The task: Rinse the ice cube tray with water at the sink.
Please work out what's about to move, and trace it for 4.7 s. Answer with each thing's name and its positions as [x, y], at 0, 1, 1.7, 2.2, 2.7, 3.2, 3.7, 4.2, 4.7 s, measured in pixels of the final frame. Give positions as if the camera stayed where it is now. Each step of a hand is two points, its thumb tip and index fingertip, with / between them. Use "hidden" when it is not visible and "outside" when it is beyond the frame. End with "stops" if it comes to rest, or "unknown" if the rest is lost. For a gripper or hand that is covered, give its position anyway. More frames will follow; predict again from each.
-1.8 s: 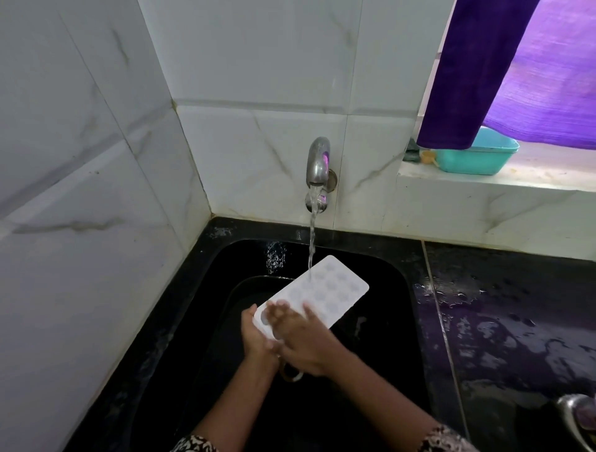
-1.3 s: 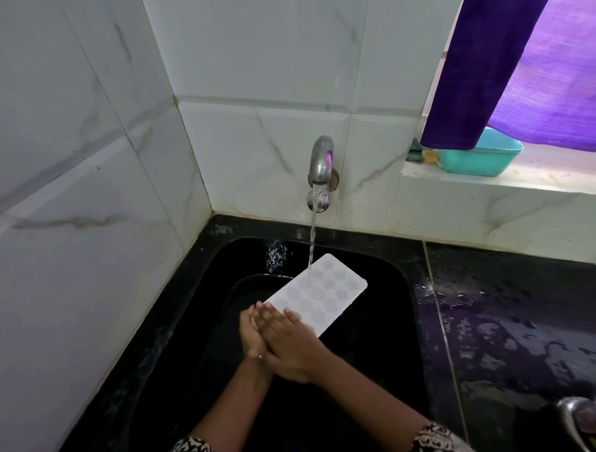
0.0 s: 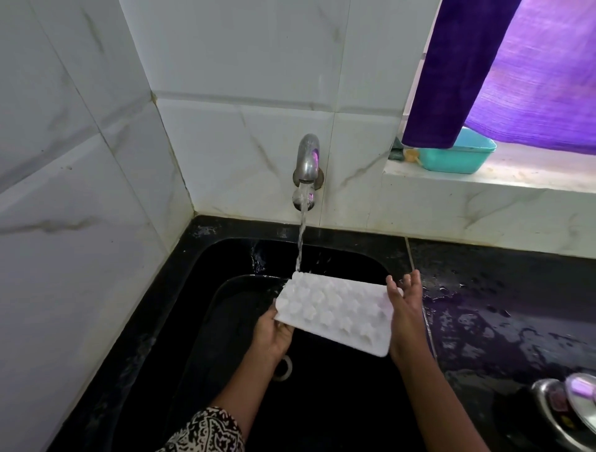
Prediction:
white ice cube tray: [335, 312] [278, 306] [272, 311] [285, 315] [289, 307] [274, 317] [285, 324] [302, 310] [314, 323]
left hand: [282, 303]/[290, 297] [222, 323]/[242, 324] [229, 314]/[228, 299] [240, 325]/[240, 311] [243, 318]/[243, 306] [209, 297]/[228, 292] [222, 319]/[209, 301] [238, 299]/[220, 272] [254, 308]/[231, 278]
right hand: [391, 280]/[412, 264] [324, 266]/[318, 275] [326, 302]/[321, 287] [310, 194]/[311, 204] [315, 198]/[297, 213] [345, 291]/[318, 297] [343, 302]/[338, 288] [356, 295]/[373, 268] [360, 319]/[382, 291]

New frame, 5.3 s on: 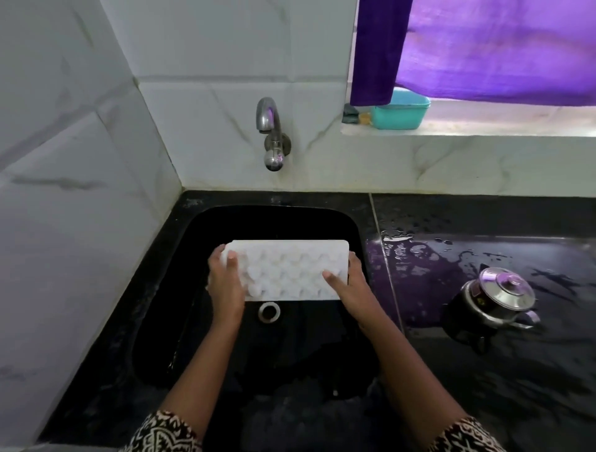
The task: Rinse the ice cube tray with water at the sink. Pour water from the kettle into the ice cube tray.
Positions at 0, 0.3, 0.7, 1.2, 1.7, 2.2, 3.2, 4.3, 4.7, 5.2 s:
white ice cube tray: [288, 270] [317, 275] [433, 353] [451, 364] [460, 360] [452, 323] [450, 317] stops
small steel kettle with lid: [498, 298] [498, 298] [498, 298] [498, 298] [485, 292] [477, 262] [482, 255] [451, 272] stops
left hand: [231, 250]/[223, 244] [260, 263]/[261, 272] [435, 405]/[379, 334] [467, 414]/[403, 348] [482, 415]/[405, 347] [478, 364]/[399, 308] [460, 339]/[397, 282] [458, 344]/[398, 284] stops
right hand: [319, 266]/[338, 250] [386, 278]/[383, 274] [511, 390]/[524, 348] [537, 394]/[554, 359] [520, 301]/[519, 323] [510, 265]/[504, 285] [518, 238]/[546, 249] [475, 249]/[491, 257] [473, 249]/[491, 257] [467, 246]/[479, 255]

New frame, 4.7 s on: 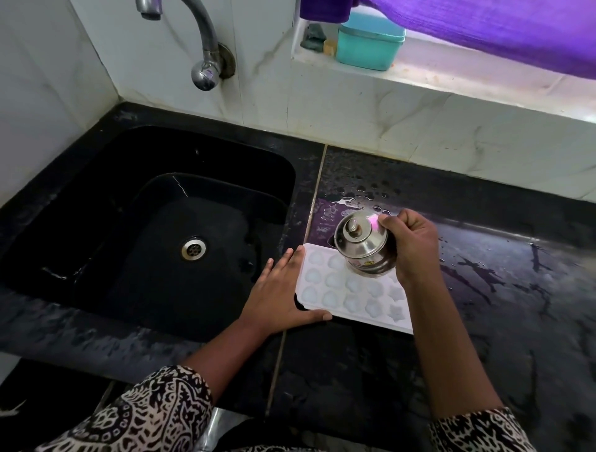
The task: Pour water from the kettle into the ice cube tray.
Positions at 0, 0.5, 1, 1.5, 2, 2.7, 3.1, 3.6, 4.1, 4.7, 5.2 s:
small steel kettle with lid: [366, 242] [365, 243] [365, 242] [365, 241] [370, 239] [390, 245] stops
right hand: [382, 219]/[394, 231] [377, 215]/[385, 227] [377, 215]/[382, 225] [379, 215]/[391, 228] [391, 213]/[401, 224] [413, 220]/[424, 232] stops

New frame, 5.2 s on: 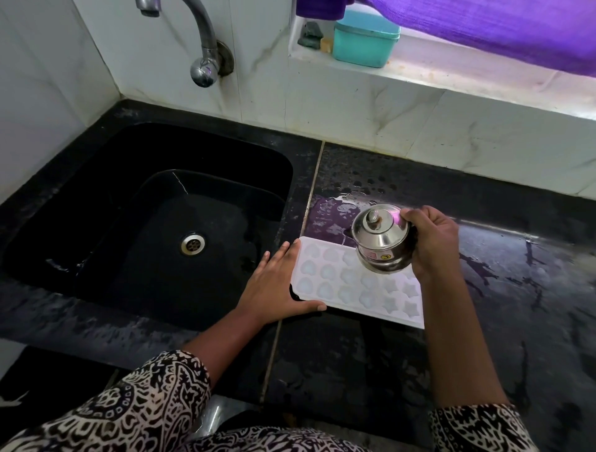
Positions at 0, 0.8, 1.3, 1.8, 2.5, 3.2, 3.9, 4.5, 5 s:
small steel kettle with lid: [384, 238] [385, 237] [407, 243] [404, 247] [404, 250] [405, 250] [406, 248] [420, 252] [423, 257]
right hand: [403, 210]/[414, 222] [408, 211]/[415, 220] [431, 220]/[439, 227] [426, 221]/[435, 233] [423, 223]/[434, 234] [427, 220]/[435, 231] [427, 221]/[434, 231] [445, 227]/[449, 231] [447, 232]/[455, 240]

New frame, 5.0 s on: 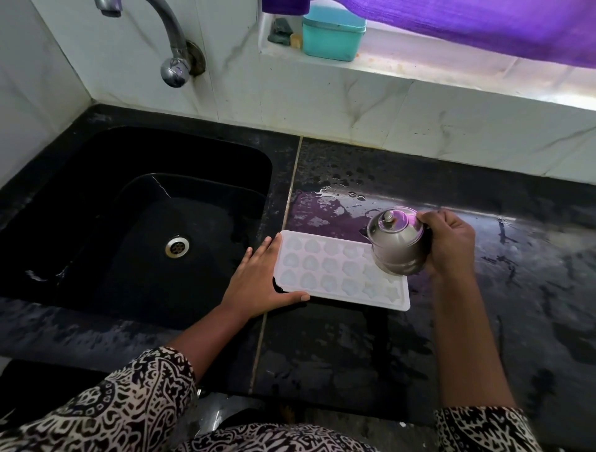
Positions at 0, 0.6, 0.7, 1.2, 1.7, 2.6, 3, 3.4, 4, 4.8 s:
small steel kettle with lid: [399, 240] [385, 235] [389, 233] [401, 242] [401, 244] [402, 244] [402, 245] [402, 245] [407, 240] [421, 250]
right hand: [419, 215]/[426, 222] [403, 210]/[410, 216] [410, 211]/[415, 215] [422, 216]/[427, 221] [421, 216]/[429, 226] [422, 216]/[431, 226] [422, 216]/[433, 228] [422, 216]/[431, 226] [430, 216]/[436, 220] [443, 224]/[455, 236]

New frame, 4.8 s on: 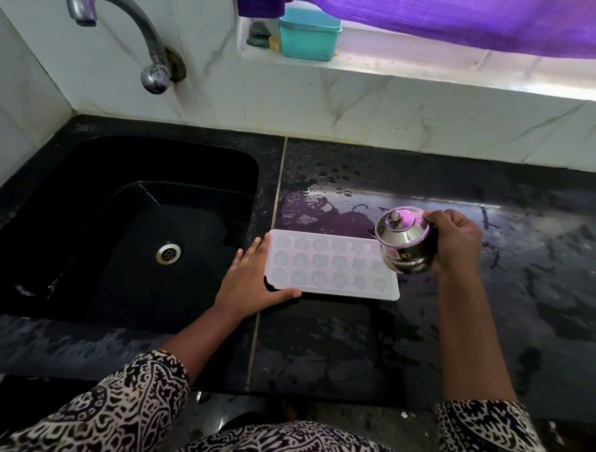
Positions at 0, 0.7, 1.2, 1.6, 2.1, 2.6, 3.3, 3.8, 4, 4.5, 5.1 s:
small steel kettle with lid: [406, 240] [406, 240] [408, 240] [407, 240] [409, 238] [420, 239] [415, 244] [423, 240] [426, 244] [426, 247] [429, 249]
right hand: [425, 213]/[437, 224] [426, 212]/[438, 223] [428, 212]/[440, 223] [428, 211]/[438, 222] [430, 212]/[437, 220] [441, 215]/[451, 221] [432, 218]/[446, 230] [444, 217]/[456, 223] [447, 219]/[458, 227] [450, 219]/[461, 233] [452, 220]/[464, 234]

